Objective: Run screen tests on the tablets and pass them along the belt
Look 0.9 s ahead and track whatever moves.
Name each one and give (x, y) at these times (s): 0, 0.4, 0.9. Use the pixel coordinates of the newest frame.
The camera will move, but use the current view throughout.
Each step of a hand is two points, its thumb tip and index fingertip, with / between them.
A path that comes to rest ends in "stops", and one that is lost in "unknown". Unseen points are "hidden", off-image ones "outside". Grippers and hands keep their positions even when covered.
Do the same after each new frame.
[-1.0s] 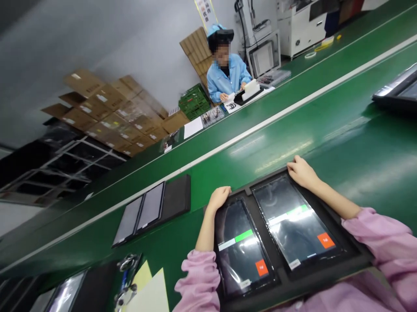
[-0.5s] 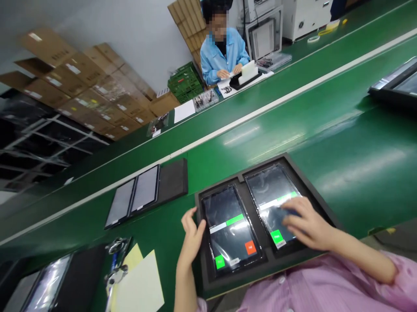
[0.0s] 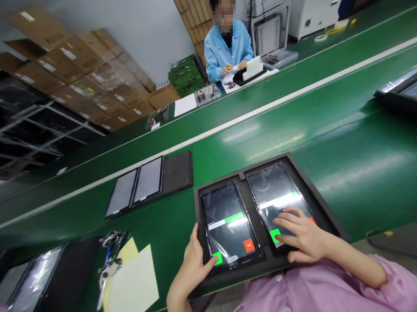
left hand: (213, 252)/(193, 225) (234, 199)/(236, 189) (239, 193)/(239, 189)
right hand: (292, 261)/(277, 240) (281, 214)/(276, 208) (300, 179)/(288, 170)

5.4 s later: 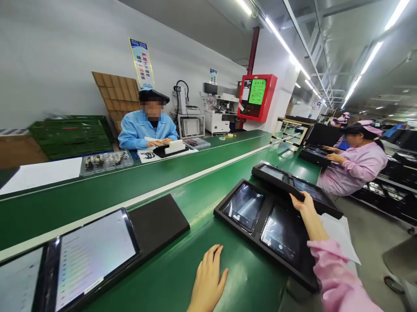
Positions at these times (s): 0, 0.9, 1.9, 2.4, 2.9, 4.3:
black foam tray with two tablets: (295, 187) (273, 218) (269, 214) (225, 214) stops
flat black foam pad with two tablets: (98, 253) (98, 253) (98, 253) (142, 239) (154, 247) outside
left hand: (220, 268)/(222, 248) (216, 273)/(219, 252) (153, 281)/(156, 265) outside outside unknown
right hand: (298, 187)/(296, 187) (258, 245)/(262, 234) (264, 215)/(266, 207) (240, 193)/(242, 194) unknown

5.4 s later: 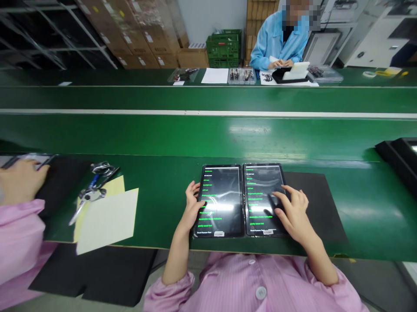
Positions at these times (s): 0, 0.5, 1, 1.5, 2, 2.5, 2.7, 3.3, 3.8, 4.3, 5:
left hand: (202, 199)/(193, 182) (203, 186)/(195, 172) (236, 164)/(233, 171) (235, 171)/(235, 172) (233, 166)/(236, 170) (231, 171)/(237, 167) (234, 165)/(237, 168) (228, 167)/(232, 163) (235, 164)/(232, 165) (235, 164)/(233, 166) (228, 164)/(232, 161)
right hand: (276, 206)/(272, 195) (270, 206)/(267, 187) (266, 154)/(261, 165) (265, 163)/(261, 165) (267, 163)/(261, 166) (267, 169)/(261, 166) (266, 169)/(261, 166) (270, 158)/(263, 166) (277, 152)/(270, 164) (274, 167)/(274, 164) (275, 161)/(274, 154)

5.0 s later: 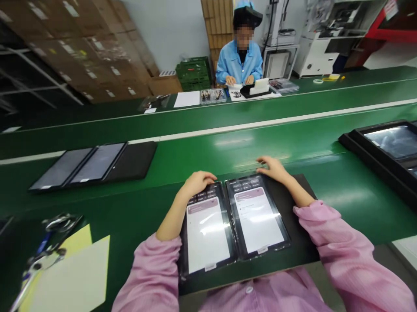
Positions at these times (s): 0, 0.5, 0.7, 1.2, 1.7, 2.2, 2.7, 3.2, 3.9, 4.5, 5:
left hand: (211, 183)/(216, 178) (213, 217)/(223, 179) (211, 220)/(224, 180) (216, 217)/(223, 179) (224, 216)/(226, 197) (210, 194)/(225, 194) (215, 196)/(225, 194) (208, 197)/(226, 196) (206, 196)/(225, 194) (208, 199)/(226, 197) (221, 196)/(226, 198)
right hand: (257, 170)/(255, 163) (271, 205)/(266, 193) (275, 203)/(265, 201) (276, 193)/(271, 188) (270, 190)/(270, 187) stops

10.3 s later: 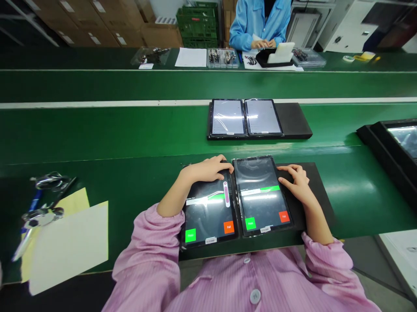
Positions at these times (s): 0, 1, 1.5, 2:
left hand: (222, 177)/(230, 174) (221, 177)/(230, 174) (190, 218)/(209, 181) (227, 182)/(228, 168)
right hand: (279, 177)/(276, 169) (278, 177)/(276, 169) (257, 240)/(252, 225) (277, 169)/(275, 164)

